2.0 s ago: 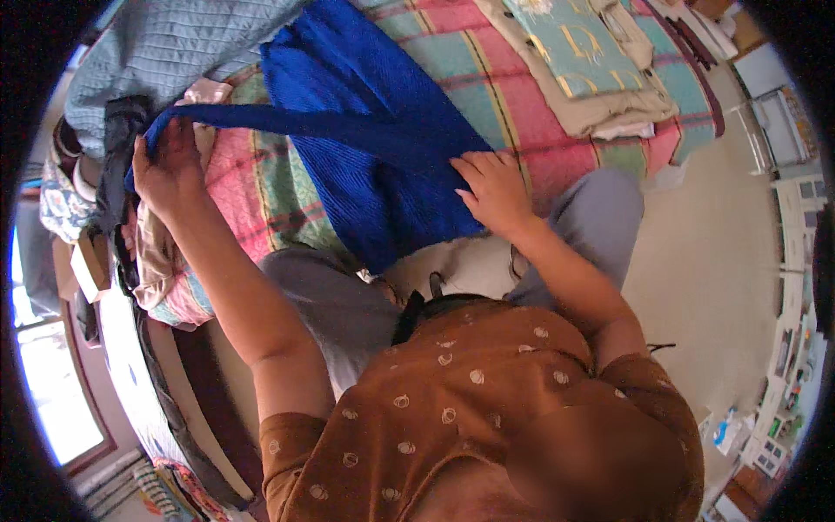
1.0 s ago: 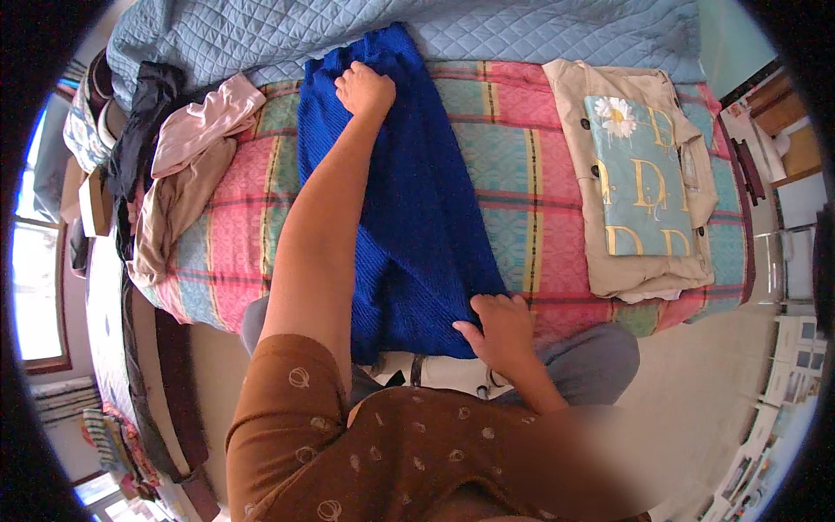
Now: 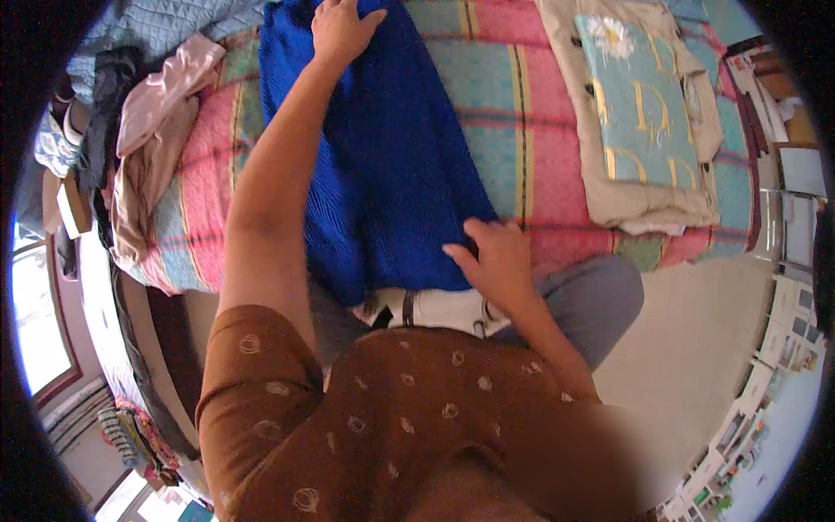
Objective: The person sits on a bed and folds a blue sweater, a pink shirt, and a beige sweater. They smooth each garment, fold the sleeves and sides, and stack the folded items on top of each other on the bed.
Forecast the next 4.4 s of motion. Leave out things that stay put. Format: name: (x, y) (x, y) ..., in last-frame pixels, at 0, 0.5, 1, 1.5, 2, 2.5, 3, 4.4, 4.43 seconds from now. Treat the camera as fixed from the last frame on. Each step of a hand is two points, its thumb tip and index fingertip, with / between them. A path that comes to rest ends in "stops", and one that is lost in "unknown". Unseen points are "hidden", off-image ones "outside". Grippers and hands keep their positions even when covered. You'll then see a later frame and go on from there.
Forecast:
blue ribbed sweater: (385, 150) (391, 170) (381, 161) (385, 184) (387, 179) (391, 193) (391, 160) (372, 168) (372, 164)
left hand: (377, 5)/outside (382, 198)/(376, 185) (396, 205)/(402, 194) (330, 265)/(327, 255) (345, 266)/(332, 258) (336, 275)/(325, 264) (328, 254)/(339, 245) (328, 253)/(318, 255) (334, 252)/(325, 253)
right hand: (451, 251)/(474, 240) (523, 221)/(522, 219) (500, 237)/(507, 228) (503, 236)/(514, 234) (513, 237)/(510, 240) (518, 237)/(521, 238) (388, 279)/(400, 264) (351, 266)/(343, 254) (345, 265)/(333, 254)

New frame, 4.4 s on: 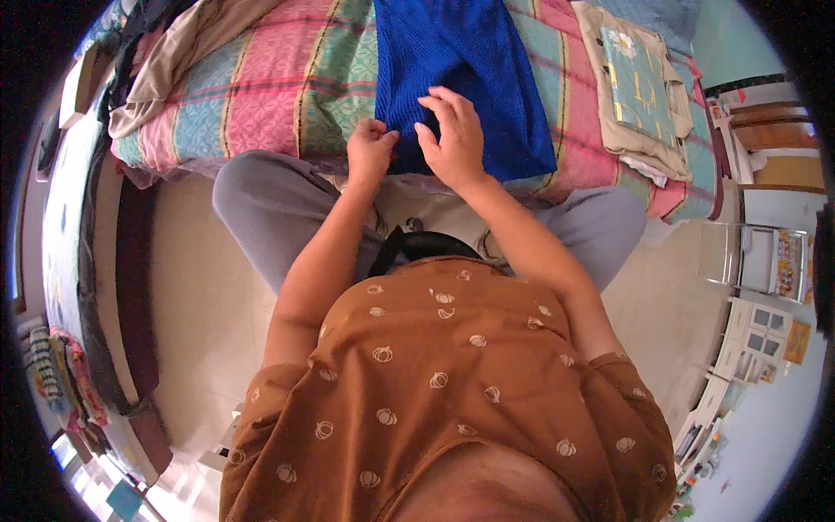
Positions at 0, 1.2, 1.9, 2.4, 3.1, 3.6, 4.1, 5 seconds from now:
blue ribbed sweater: (450, 68) (435, 46) (431, 45) (454, 67) (451, 75) (459, 74) (475, 87) (515, 130)
left hand: (393, 129)/(382, 128) (397, 136)/(389, 127) (396, 149)/(388, 142) (391, 139)/(385, 132) (386, 157)/(387, 148) (375, 185)/(370, 159) (337, 186)/(344, 141) (400, 132)/(415, 96)
right hand: (424, 121)/(426, 99) outside outside (419, 72)/(417, 43) (528, 144)/(538, 141) (551, 174)/(553, 148) (591, 197)/(595, 154) (653, 179)/(652, 156)

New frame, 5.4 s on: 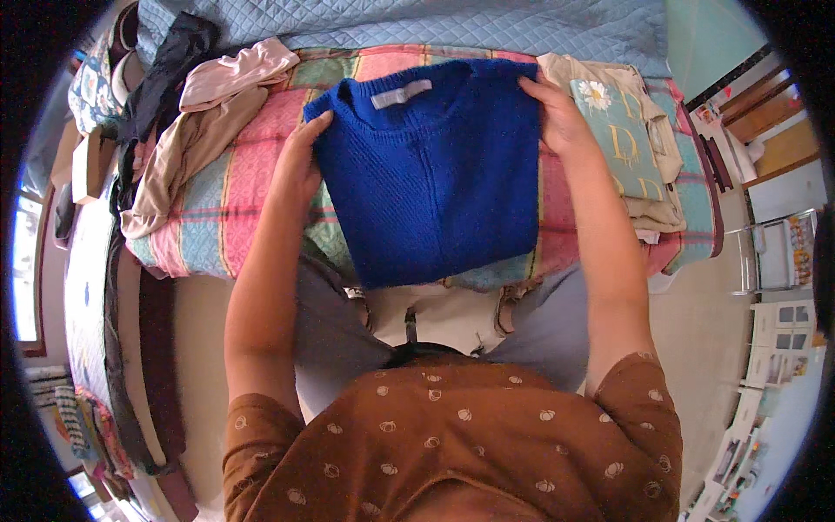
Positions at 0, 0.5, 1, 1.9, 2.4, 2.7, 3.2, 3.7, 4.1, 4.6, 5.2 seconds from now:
left hand: (326, 113)/(340, 111) (343, 126)/(354, 128) (338, 120)/(354, 121) (335, 117)/(348, 117) (330, 161)/(345, 158) (333, 152)/(341, 154) (337, 193)/(347, 200) (350, 202)/(353, 205) (360, 229)/(360, 227) (359, 226)/(354, 228) (438, 210)/(431, 173)
right hand: (521, 78)/(507, 76) (487, 111)/(501, 112) (482, 90)/(488, 92) (473, 103)/(473, 108) (491, 141)/(498, 150) (487, 148)/(499, 158) (508, 181)/(514, 190) (515, 186)/(512, 194) (504, 209)/(516, 211) (518, 203)/(518, 212) (443, 207)/(455, 170)

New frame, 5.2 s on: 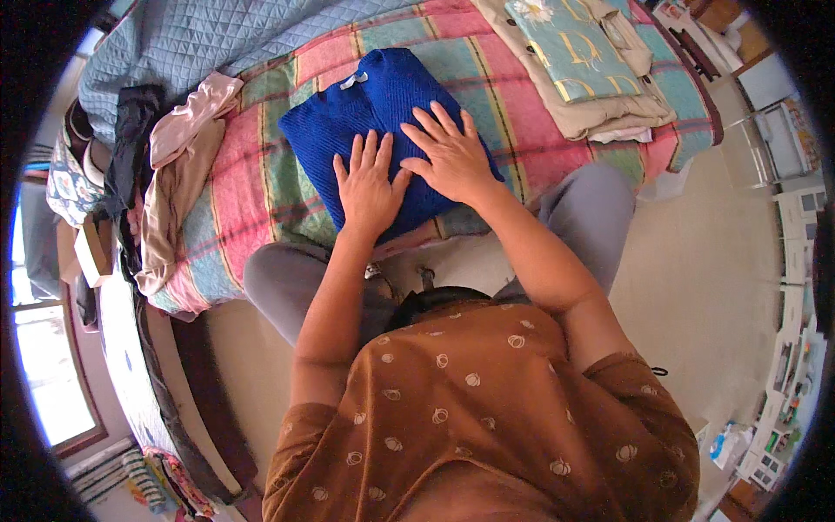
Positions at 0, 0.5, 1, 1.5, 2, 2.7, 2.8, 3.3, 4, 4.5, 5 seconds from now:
blue ribbed sweater: (391, 141) (391, 141) (391, 141) (391, 141) (390, 147) (479, 49) (527, 27) (582, 45) stops
left hand: (407, 168)/(387, 135) (370, 127)/(324, 104) (365, 126)/(324, 108) (365, 183)/(321, 169) (316, 156)/(327, 158) (404, 30)/(406, 28) (452, 2)/(453, 1) (550, 58)/(534, 49) (409, 156)/(387, 125) (367, 158)/(358, 140) (246, 129)/(239, 120)
right hand: (409, 164)/(409, 125) (381, 116)/(386, 74) (396, 95)/(413, 61) (456, 128)/(470, 99) (434, 92)/(454, 96) (533, 9)/(526, 12) outside (589, 44)/(602, 33) (467, 92)/(485, 65) (430, 146)/(425, 114) (440, 150)/(434, 118)

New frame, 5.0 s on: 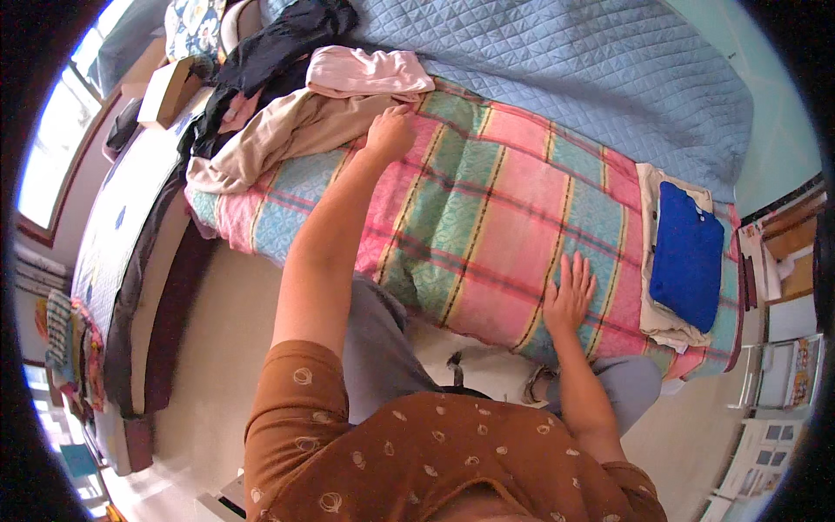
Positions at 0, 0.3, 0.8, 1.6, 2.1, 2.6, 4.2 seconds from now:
pink long-sleeved shirt: (368, 73) (368, 73) (382, 68) (521, 186) (498, 214) (490, 208) (529, 245)
left hand: (410, 131)/(408, 117) (426, 120)/(414, 97) (450, 71)/(459, 64) (432, 47)/(454, 57) (465, 255)/(458, 243) (465, 252)/(457, 245) (325, 135)/(316, 123)
right hand: (554, 282)/(568, 256) (553, 286)/(566, 260) (558, 292)/(573, 269) (559, 265)/(577, 242) (493, 259)/(497, 255) (495, 233)/(499, 228) (658, 259)/(673, 251)

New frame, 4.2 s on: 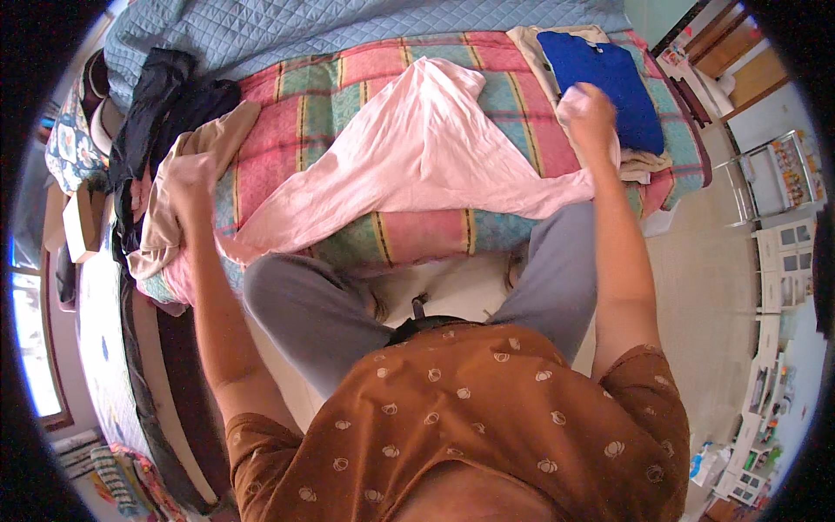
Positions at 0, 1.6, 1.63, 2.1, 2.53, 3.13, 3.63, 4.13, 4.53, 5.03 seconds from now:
pink long-sleeved shirt: (420, 150) (429, 165) (429, 163) (427, 164) (427, 150) (430, 162) (432, 170) (436, 173) (456, 178) (455, 172)
left hand: (204, 169)/(194, 165) (375, 122)/(393, 97) (384, 120)/(404, 96) (364, 107)/(370, 83) (345, 90)/(346, 80) (343, 124)/(341, 104) (357, 139)/(344, 127) (408, 128)/(395, 123) (451, 132)/(445, 118) (451, 131)/(455, 108)
right hand: (564, 100)/(577, 86) (491, 136)/(490, 126) (491, 138)/(490, 128) (501, 124)/(505, 114) (507, 100)/(518, 94) (520, 120)/(526, 106) (510, 126)/(515, 120) (466, 122)/(474, 119) (462, 125)/(459, 114) (481, 116)/(473, 91)

